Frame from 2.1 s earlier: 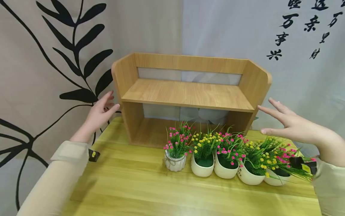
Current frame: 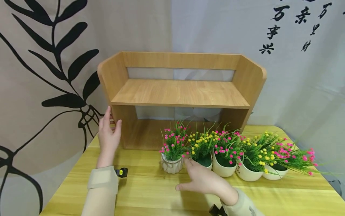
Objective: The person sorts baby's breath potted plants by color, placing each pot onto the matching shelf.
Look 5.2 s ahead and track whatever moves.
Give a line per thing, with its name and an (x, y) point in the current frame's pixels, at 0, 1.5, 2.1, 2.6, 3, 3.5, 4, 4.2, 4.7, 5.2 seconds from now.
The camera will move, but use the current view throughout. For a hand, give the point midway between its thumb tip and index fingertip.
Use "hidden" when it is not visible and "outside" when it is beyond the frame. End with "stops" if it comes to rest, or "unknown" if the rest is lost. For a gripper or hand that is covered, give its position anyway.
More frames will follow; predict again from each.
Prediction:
white ribbed pot with twine bow and pink flowers: (172, 156) (173, 155) (171, 156) (170, 157) (167, 159) (161, 164) (163, 168) (165, 166) (169, 151) (175, 120)
right hand: (176, 171) (163, 158) (164, 158) (164, 158) (159, 159) (154, 165) (159, 169) (162, 167) (166, 153) (170, 123)

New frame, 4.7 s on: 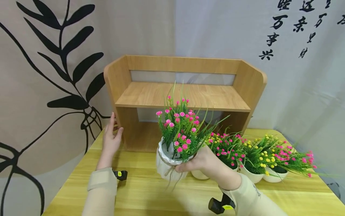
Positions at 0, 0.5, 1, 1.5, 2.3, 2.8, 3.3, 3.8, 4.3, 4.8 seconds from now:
white ribbed pot with twine bow and pink flowers: (175, 151) (182, 121) (183, 101) (178, 91) (158, 68) (151, 68) (143, 75) (140, 79) stops
right hand: (171, 154) (175, 124) (177, 102) (171, 94) (152, 69) (145, 69) (137, 76) (134, 79) (134, 81) (131, 80)

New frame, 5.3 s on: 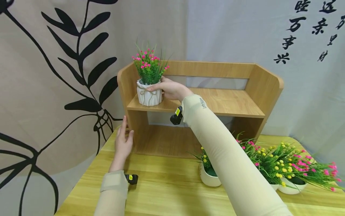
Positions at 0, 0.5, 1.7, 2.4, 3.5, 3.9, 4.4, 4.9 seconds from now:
cream oval Life pot with yellow flowers: (209, 168) (209, 168) (209, 168) (209, 168) (209, 168) (209, 168) (209, 162) (201, 162)
right hand: (147, 82) (151, 82) (190, 133) (197, 188) (220, 173) (219, 171) (210, 167) (199, 164)

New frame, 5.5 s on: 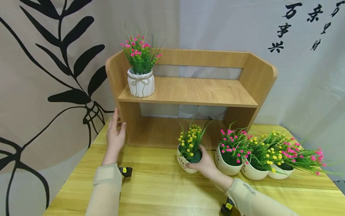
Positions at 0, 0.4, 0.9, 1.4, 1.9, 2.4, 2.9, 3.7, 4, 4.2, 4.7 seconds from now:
cream oval Life pot with yellow flowers: (190, 154) (189, 154) (189, 153) (190, 151) (191, 143) (193, 138) (191, 137) (189, 133) (184, 134) (181, 136) (171, 145)
right hand: (189, 154) (190, 153) (188, 154) (190, 152) (191, 144) (195, 141) (194, 138) (192, 139) (186, 141) (181, 142) (175, 144)

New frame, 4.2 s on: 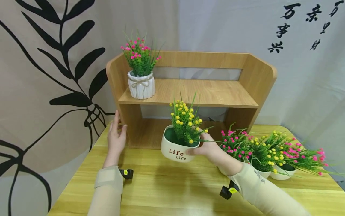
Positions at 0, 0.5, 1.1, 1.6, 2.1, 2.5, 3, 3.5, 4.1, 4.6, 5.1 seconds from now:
cream oval Life pot with yellow flowers: (181, 137) (172, 146) (163, 148) (159, 141) (155, 137) (155, 134) (154, 132) (154, 130) stops
right hand: (182, 143) (176, 146) (166, 144) (161, 141) (157, 137) (156, 134) (155, 133) (154, 131) (155, 130) (161, 131) (172, 154)

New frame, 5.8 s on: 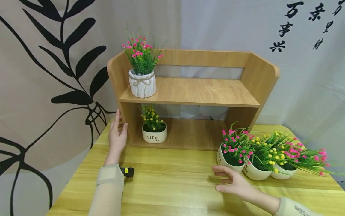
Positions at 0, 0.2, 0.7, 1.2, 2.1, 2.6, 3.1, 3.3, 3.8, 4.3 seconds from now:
cream oval Life pot with pink flowers: (233, 156) (233, 156) (233, 156) (230, 156) (216, 156) (214, 155) (210, 155) (209, 152) (207, 143) (209, 132)
right hand: (211, 177) (223, 180) (239, 174) (229, 161) (213, 159) (212, 159) (209, 157) (207, 154) (206, 153) (208, 141)

